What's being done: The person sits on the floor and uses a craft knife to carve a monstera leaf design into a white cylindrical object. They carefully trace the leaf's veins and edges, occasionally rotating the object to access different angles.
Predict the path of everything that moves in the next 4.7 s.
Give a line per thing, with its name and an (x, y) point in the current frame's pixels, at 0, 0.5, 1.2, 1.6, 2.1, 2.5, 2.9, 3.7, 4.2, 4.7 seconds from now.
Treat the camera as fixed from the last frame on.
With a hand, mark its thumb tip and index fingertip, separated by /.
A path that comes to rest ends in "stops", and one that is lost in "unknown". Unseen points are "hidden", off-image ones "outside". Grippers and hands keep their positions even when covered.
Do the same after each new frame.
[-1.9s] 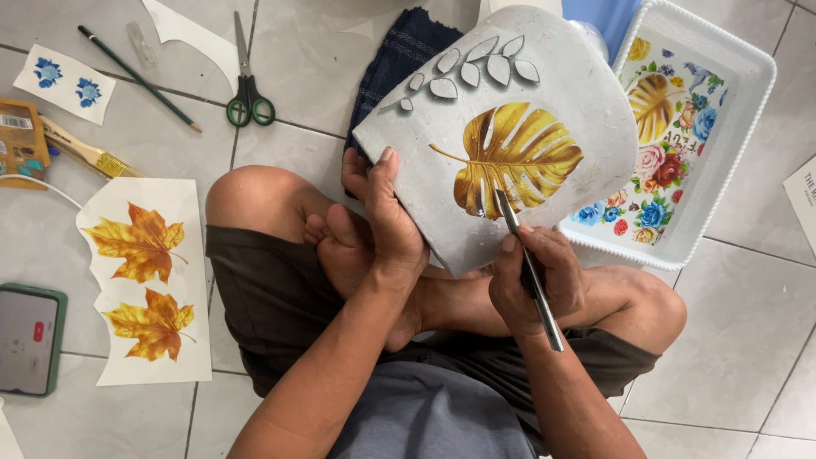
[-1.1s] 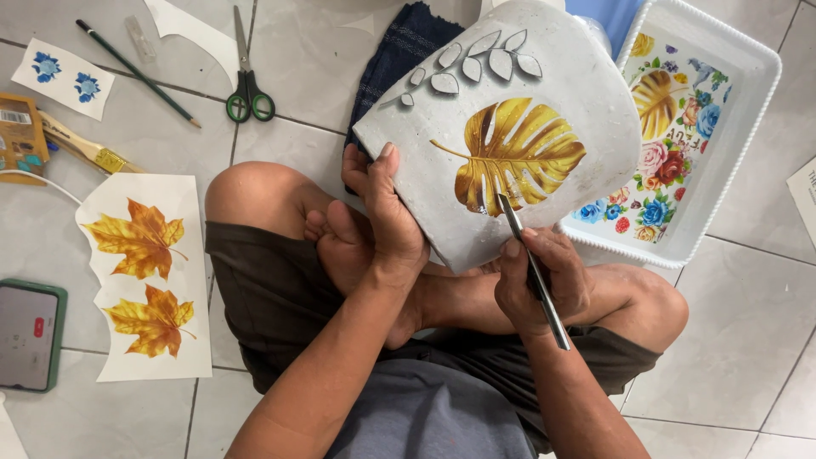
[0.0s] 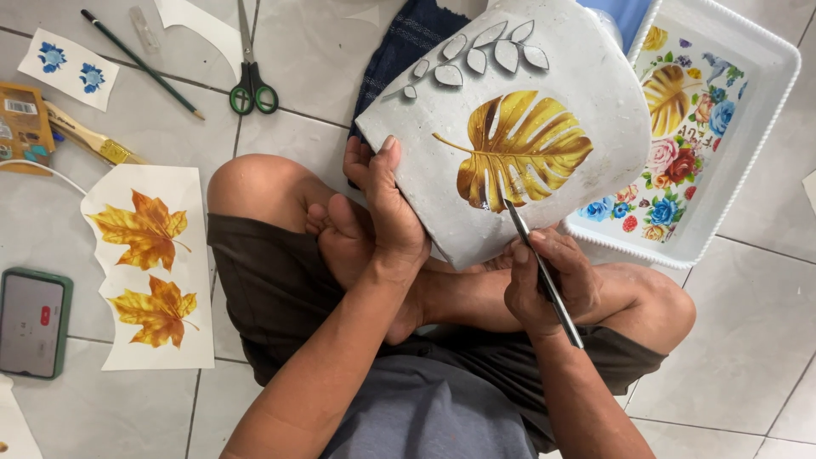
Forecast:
silver craft knife: (544, 274) (549, 275) (557, 276) (559, 277) (582, 266) (568, 247) (565, 244) (563, 244) (561, 247) (553, 252)
right hand: (522, 243)/(532, 237) (524, 245)/(535, 239) (526, 247)/(536, 240) (528, 247)/(537, 241) (549, 232)/(560, 225) (533, 212)/(548, 210) (527, 209)/(541, 205) (522, 209)/(537, 207) (525, 210)/(540, 209) (524, 215)/(536, 215)

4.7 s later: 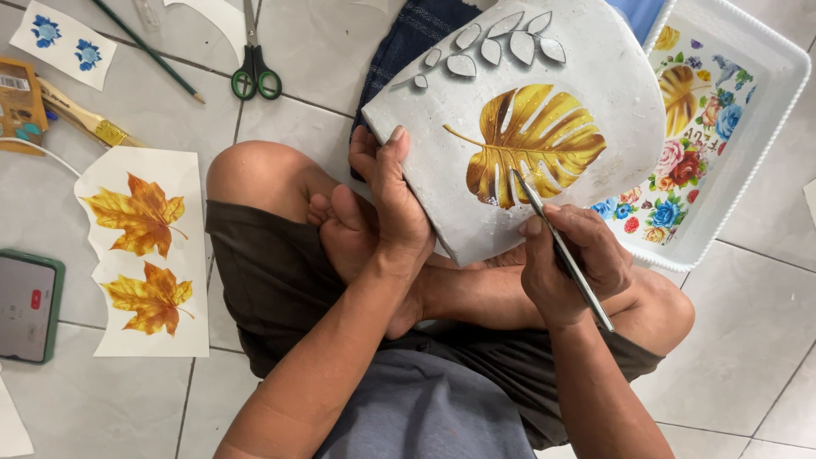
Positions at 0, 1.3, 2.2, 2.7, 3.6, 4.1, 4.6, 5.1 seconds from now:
silver craft knife: (562, 251) (604, 289) (598, 311) (685, 218) (581, 261) (557, 246) (670, 275) (667, 284)
left hand: (410, 117)/(367, 111) (488, 247)/(421, 190) (546, 244)/(522, 171) (540, 243)/(521, 167) (512, 273)/(471, 167) (519, 266)/(471, 160) (533, 265)/(532, 183) (532, 259)/(534, 167)
right hand: (534, 212)/(546, 213) (590, 270)/(596, 251) (585, 285)/(590, 274) (682, 184)/(673, 182) (556, 261)/(553, 256) (530, 240)/(530, 236) (646, 262)/(642, 244) (662, 271)/(660, 244)

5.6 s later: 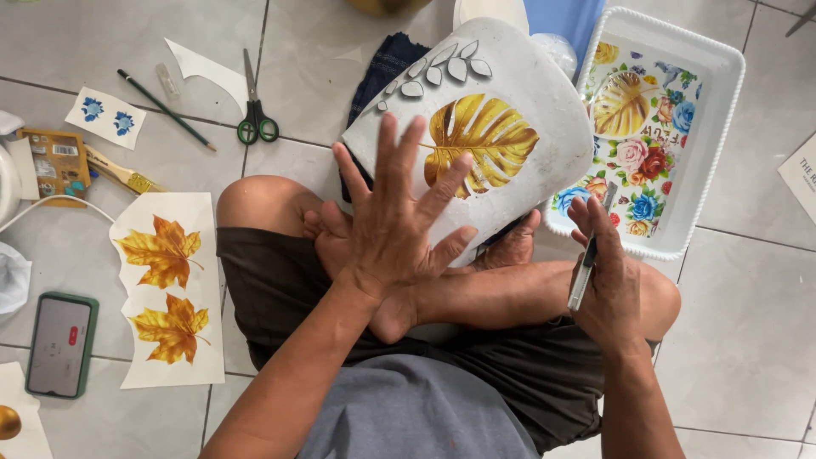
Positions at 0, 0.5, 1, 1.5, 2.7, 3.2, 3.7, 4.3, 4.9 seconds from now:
silver craft knife: (592, 247) (586, 253) (571, 230) (493, 215) (486, 211) (487, 207) stops
left hand: (473, 228)/(465, 151) (473, 218)/(465, 146) (465, 212)/(451, 144) (462, 214)/(462, 168) (458, 213)/(461, 167) (460, 212)/(462, 166) (463, 206)/(457, 167) (464, 206)/(462, 163) (464, 207)/(463, 162)
right hand: (587, 265)/(594, 201) (583, 265)/(575, 220) (562, 249)/(578, 233) (493, 229)/(496, 201) (489, 223)/(488, 197) stops

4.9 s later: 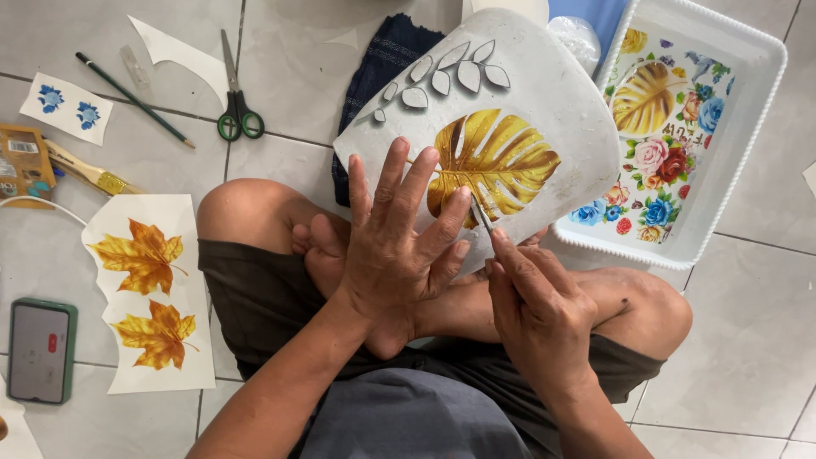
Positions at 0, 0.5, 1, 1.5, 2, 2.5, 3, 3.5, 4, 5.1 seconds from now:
silver craft knife: (495, 238) (497, 242) (497, 242) (498, 245) (498, 248) (497, 250) (498, 251) (502, 253) (500, 253) (513, 256)
right hand: (498, 260)/(497, 232) (500, 262)/(500, 235) (502, 262)/(502, 238) (502, 265)/(502, 241) (502, 268)/(501, 244) (501, 271)/(502, 248) (505, 272)/(504, 250) (510, 277)/(505, 254) (503, 275)/(506, 255) (522, 271)/(515, 255)

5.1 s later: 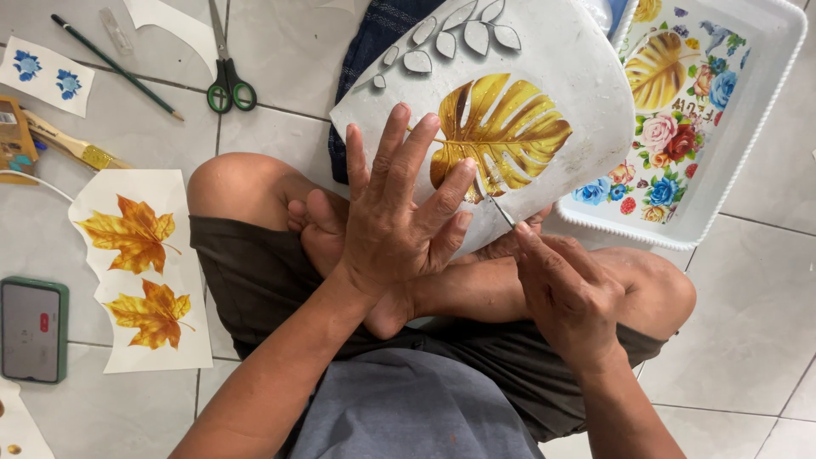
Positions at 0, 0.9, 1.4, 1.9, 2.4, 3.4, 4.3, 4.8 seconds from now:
silver craft knife: (519, 232) (536, 209) (539, 210) (536, 222) (525, 214) (524, 212) (522, 214) (525, 219)
left hand: (469, 215)/(473, 164) (467, 217)/(474, 163) (468, 218)/(474, 165) (471, 221)/(474, 168) (467, 219)/(453, 160) stops
right hand: (528, 248)/(522, 231) (564, 225)/(544, 211) (575, 219)/(547, 212) (542, 226)/(547, 220) (535, 220)/(533, 207) (533, 217)/(529, 206) (535, 220)/(529, 210) (538, 224)/(532, 215)

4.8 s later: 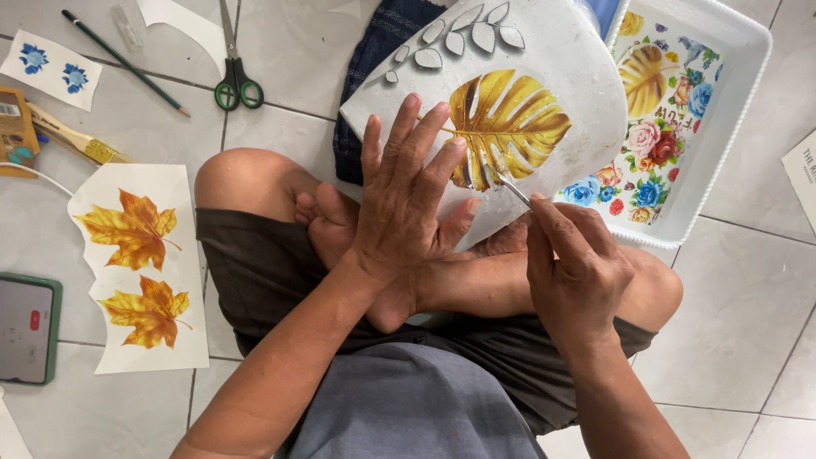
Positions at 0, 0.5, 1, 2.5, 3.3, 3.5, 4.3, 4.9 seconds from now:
silver craft knife: (529, 203) (530, 211) (531, 215) (531, 218) (538, 228) (536, 224) (565, 228) (556, 235)
left hand: (475, 199)/(462, 146) (473, 201)/(462, 144) (473, 201)/(462, 144) (474, 200)/(462, 143) (473, 200)/(462, 144) (474, 200)/(462, 143) (513, 248)/(506, 198) (517, 245)/(507, 192)
right hand: (541, 208)/(536, 198) (540, 216)/(538, 207) (540, 222)/(540, 215) (542, 225)/(539, 218) (550, 232)/(547, 232) (547, 229)/(547, 226) (562, 226)/(569, 221) (551, 234)/(559, 229)

